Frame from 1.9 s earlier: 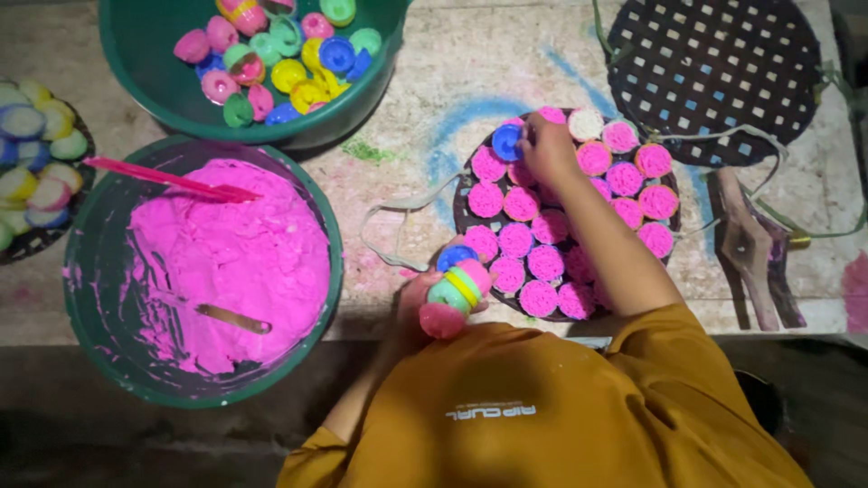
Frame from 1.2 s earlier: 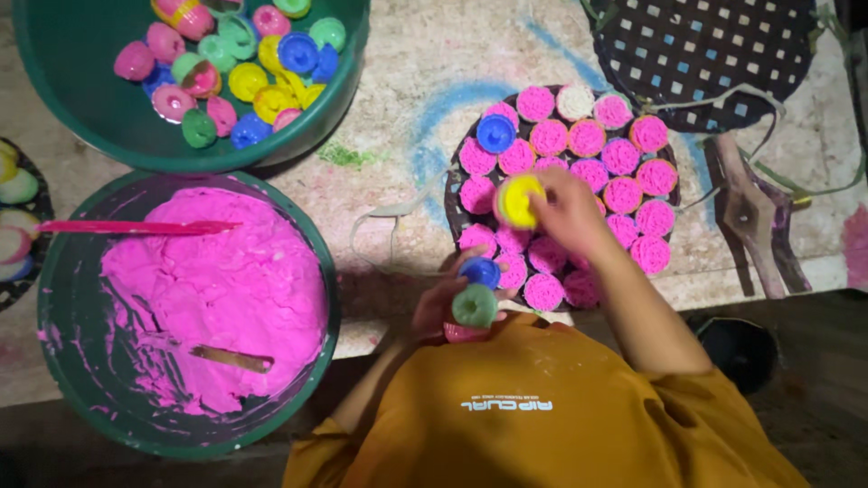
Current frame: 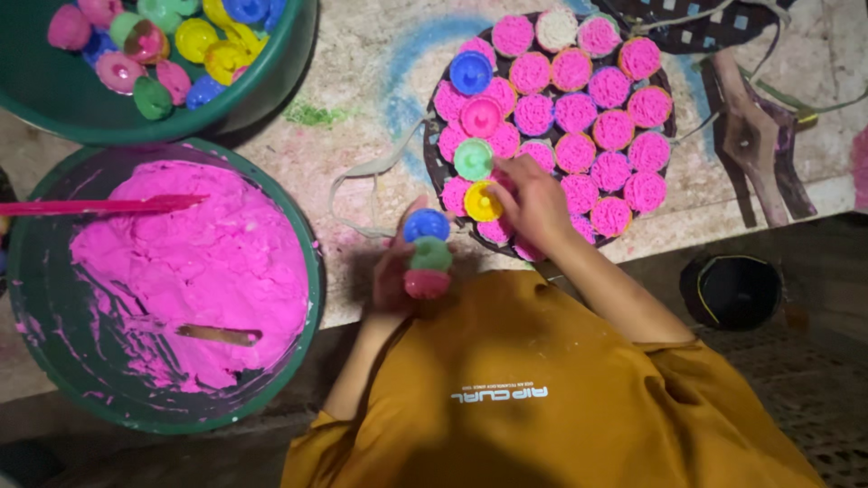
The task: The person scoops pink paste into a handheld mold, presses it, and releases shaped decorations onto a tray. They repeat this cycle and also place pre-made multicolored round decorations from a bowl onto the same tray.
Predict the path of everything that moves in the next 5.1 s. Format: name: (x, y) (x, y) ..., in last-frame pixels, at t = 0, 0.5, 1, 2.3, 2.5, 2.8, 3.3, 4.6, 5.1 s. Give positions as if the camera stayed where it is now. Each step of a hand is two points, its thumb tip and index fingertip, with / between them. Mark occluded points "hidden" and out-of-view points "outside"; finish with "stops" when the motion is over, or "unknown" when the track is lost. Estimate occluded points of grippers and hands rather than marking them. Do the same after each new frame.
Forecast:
blue plastic mold cup: (426, 228) (491, 222) (512, 208) (515, 222) stops
green plastic mold cup: (430, 255) (483, 258) (481, 221) (522, 175) stops
pink plastic mold cup: (426, 283) (466, 283) (481, 249) (492, 227) (519, 182) (520, 126) (523, 133) stops
yellow plastic mold cup: hidden hidden hidden (475, 228) (454, 204) (441, 193) (513, 78) stops
left hand: (411, 242)/(423, 197) (487, 247)/(496, 181) (479, 207)/(452, 148) (510, 245)/(486, 177) (473, 212)/(445, 152) (440, 177)/(438, 146) (438, 162)/(430, 126) (183, 369)/(169, 339) (201, 354)/(194, 329)
right hand: (494, 185)/(496, 168) (517, 222)/(509, 199) (506, 234)/(507, 191) (503, 218)/(488, 218) (528, 171)/(517, 167) (527, 106)/(534, 81) (526, 69)/(523, 53) (218, 88)/(191, 26) (269, 108)/(240, 76)

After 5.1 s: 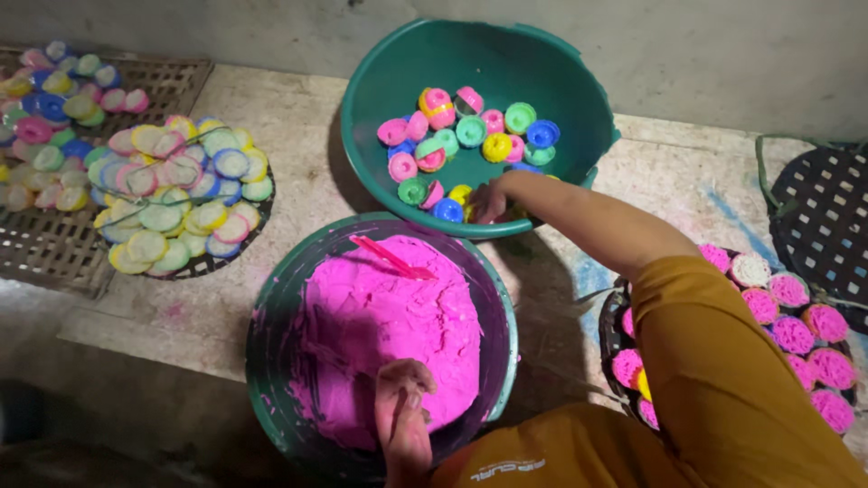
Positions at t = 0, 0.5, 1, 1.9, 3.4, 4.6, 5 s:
pink plastic mold cup: hidden (532, 157) (613, 200) (730, 261) (711, 261) stops
yellow plastic mold cup: hidden hidden hidden (644, 354) (751, 273) stops
yellow plastic mold cup: hidden hidden hidden (606, 357) (729, 342) (790, 300) (790, 300)
yellow plastic mold cup: hidden hidden hidden (612, 388) (660, 402) (791, 340) (761, 320)
pink plastic mold cup: hidden hidden hidden (637, 383) (688, 410) (686, 380) (684, 382)
left hand: (415, 395)/(414, 370) (460, 381)/(460, 355) (580, 380)/(630, 397) (595, 333)/(647, 331) (680, 373)/(706, 370) (679, 359)/(698, 351) (679, 363)/(695, 354)
right hand: (488, 228)/(472, 198) (530, 159)/(511, 132) outside/(654, 439) (732, 262)/(748, 252) (766, 343)/(759, 338) (767, 349)/(800, 335) (758, 340)/(779, 335)

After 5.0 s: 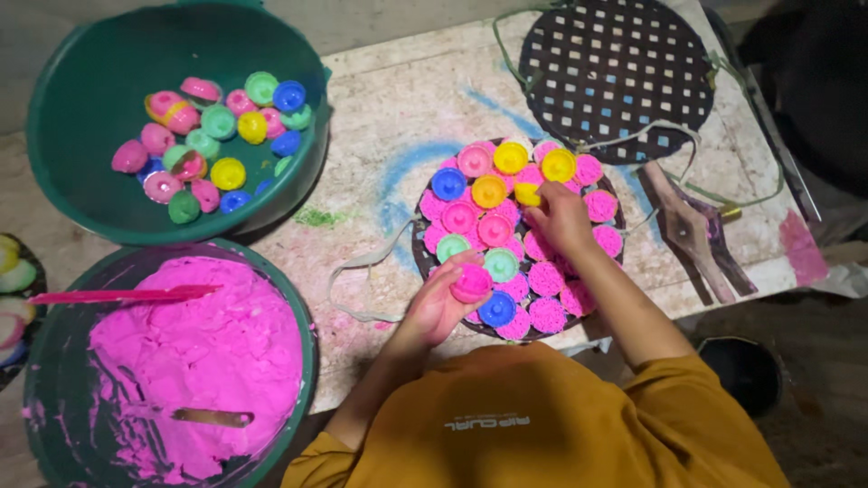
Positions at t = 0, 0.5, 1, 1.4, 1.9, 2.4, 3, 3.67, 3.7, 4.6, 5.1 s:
pink plastic mold cup: (471, 283) (473, 284) (473, 286) (526, 230) (541, 244) hidden hidden hidden hidden hidden (524, 262)
green plastic mold cup: hidden hidden hidden hidden hidden hidden hidden (134, 119) (138, 119) (581, 276) (537, 318)
pink plastic mold cup: hidden hidden hidden hidden hidden hidden hidden (160, 160) (168, 163) (488, 260) (482, 262)
left hand: (457, 270)/(472, 254) (460, 271)/(476, 251) (464, 282)/(466, 246) (478, 284)/(466, 249) (417, 311)/(422, 285) (267, 394)/(266, 348) (135, 477)/(136, 444) (191, 398)/(194, 365) (210, 387)/(209, 349) (454, 252)/(494, 231) (454, 257)/(486, 237)
right hand: (529, 213)/(541, 201) (536, 210)/(533, 203) (519, 227)/(517, 220) (538, 222)/(538, 215) (549, 230)/(548, 221) (420, 201)/(422, 181) (214, 225)/(188, 192) (176, 177)/(131, 113) (180, 177)/(133, 110) (578, 258)/(577, 242) (566, 304)/(569, 290)

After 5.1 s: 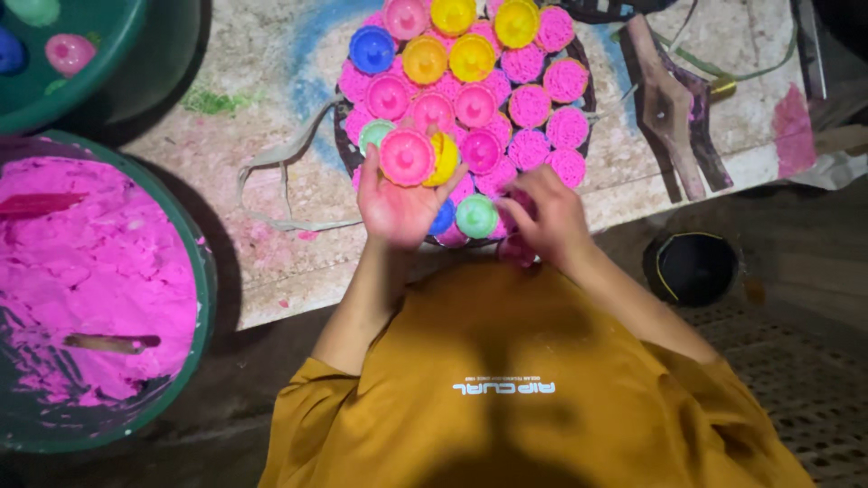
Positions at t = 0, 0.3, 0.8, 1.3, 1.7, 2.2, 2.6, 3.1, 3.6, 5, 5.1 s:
green plastic mold cup: (476, 216) (476, 216) (476, 216) (476, 216) (476, 216) (476, 216) (476, 216) (466, 223) (467, 219) (469, 251) (469, 251)
pink plastic mold cup: (515, 251) (517, 254) (506, 203) (505, 207) stops
pink plastic mold cup: (406, 156) (424, 179) (428, 196) (522, 159) (544, 165) (507, 133) (510, 150) stops
yellow plastic mold cup: (441, 159) (460, 184) (462, 207) (504, 182) (527, 182) (532, 174) (532, 174) (523, 172) (524, 164) hidden hidden
yellow plastic mold cup: hidden hidden hidden (495, 196) (449, 118) (461, 108) (503, 80) (507, 94) stops
left hand: (366, 149)/(410, 123) (390, 166)/(434, 144) (393, 182)/(439, 162) (498, 131)/(531, 160) (436, 125)/(450, 84) (451, 121)/(460, 63) (457, 111)/(452, 61) (459, 224)/(462, 217) (462, 223)/(464, 215) (80, 321)/(74, 314) (37, 337)/(30, 330)
right hand: (502, 208)/(508, 192) (525, 253)/(531, 246) (520, 192)/(522, 169) (526, 150)/(525, 135) (560, 151)/(561, 143) (500, 108)/(498, 86) (520, 58)/(523, 56) (536, 187)/(534, 170) (520, 186)/(520, 174) (144, 106)/(110, 87) (52, 88)/(16, 59)

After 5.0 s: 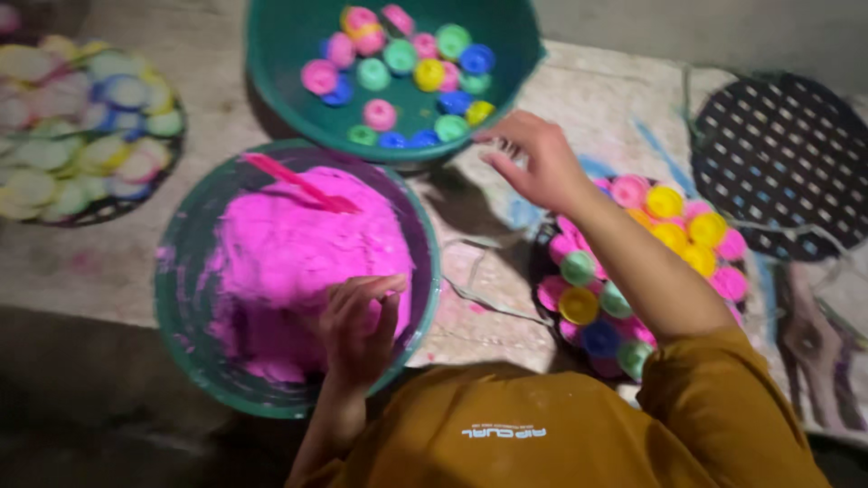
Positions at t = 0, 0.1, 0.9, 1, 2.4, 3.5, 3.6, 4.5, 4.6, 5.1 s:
wooden dough press with brass barrel: (814, 343) (814, 343) (814, 343) (814, 343) (814, 343) (802, 339) (800, 342) (795, 279) (702, 255) (617, 248)
blue plastic mold cup: hidden hidden hidden (375, 99) (782, 304) (756, 270) stops
stack of pink and blue mold cups: hidden hidden (342, 69) (381, 61) (686, 263) (489, 199) (498, 179) hidden hidden hidden
left hand: (395, 290)/(398, 283) (353, 288)/(355, 281) (343, 278)/(343, 256) (370, 262)/(364, 225) (690, 273)/(686, 267) (497, 197)/(497, 198) (501, 181)/(501, 177) (560, 137)/(536, 100) (608, 191)/(623, 160) (536, 202)/(550, 210)
right hand: (494, 162)/(484, 143) (415, 123)/(408, 99) (352, 98)/(332, 64) (388, 98)/(367, 63) (754, 304)/(769, 291) (782, 383)/(856, 365) (779, 385)/(841, 371) (863, 351)/(790, 350) (789, 309)/(740, 331) (671, 258)/(673, 285)

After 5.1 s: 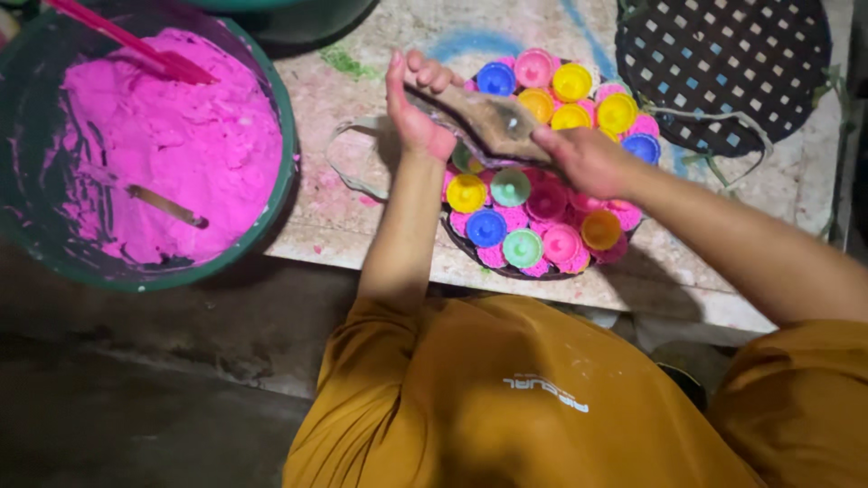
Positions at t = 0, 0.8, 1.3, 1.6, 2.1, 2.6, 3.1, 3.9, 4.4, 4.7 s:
wooden dough press with brass barrel: (499, 129) (493, 135) (517, 122) (532, 97) (399, 266) (48, 451) outside outside outside outside
flat metal spreading knife: (168, 206) (168, 206) (168, 206) (168, 206) (168, 206) (168, 206) hidden hidden (110, 164) (91, 169)
left hand: (392, 57)/(412, 71) (404, 69)/(418, 88) (447, 99)/(458, 85) (474, 144)/(445, 93) (405, 242)/(404, 223) (10, 463)/(21, 428) outside outside outside outside
right hand: (542, 134)/(554, 172) (534, 147)/(545, 167) (554, 138)/(562, 159) (570, 126)/(568, 145) (464, 305)/(472, 229) (53, 442)/(148, 368) outside (70, 109)/(74, 100) (72, 195)/(88, 184) (79, 159)/(91, 158)

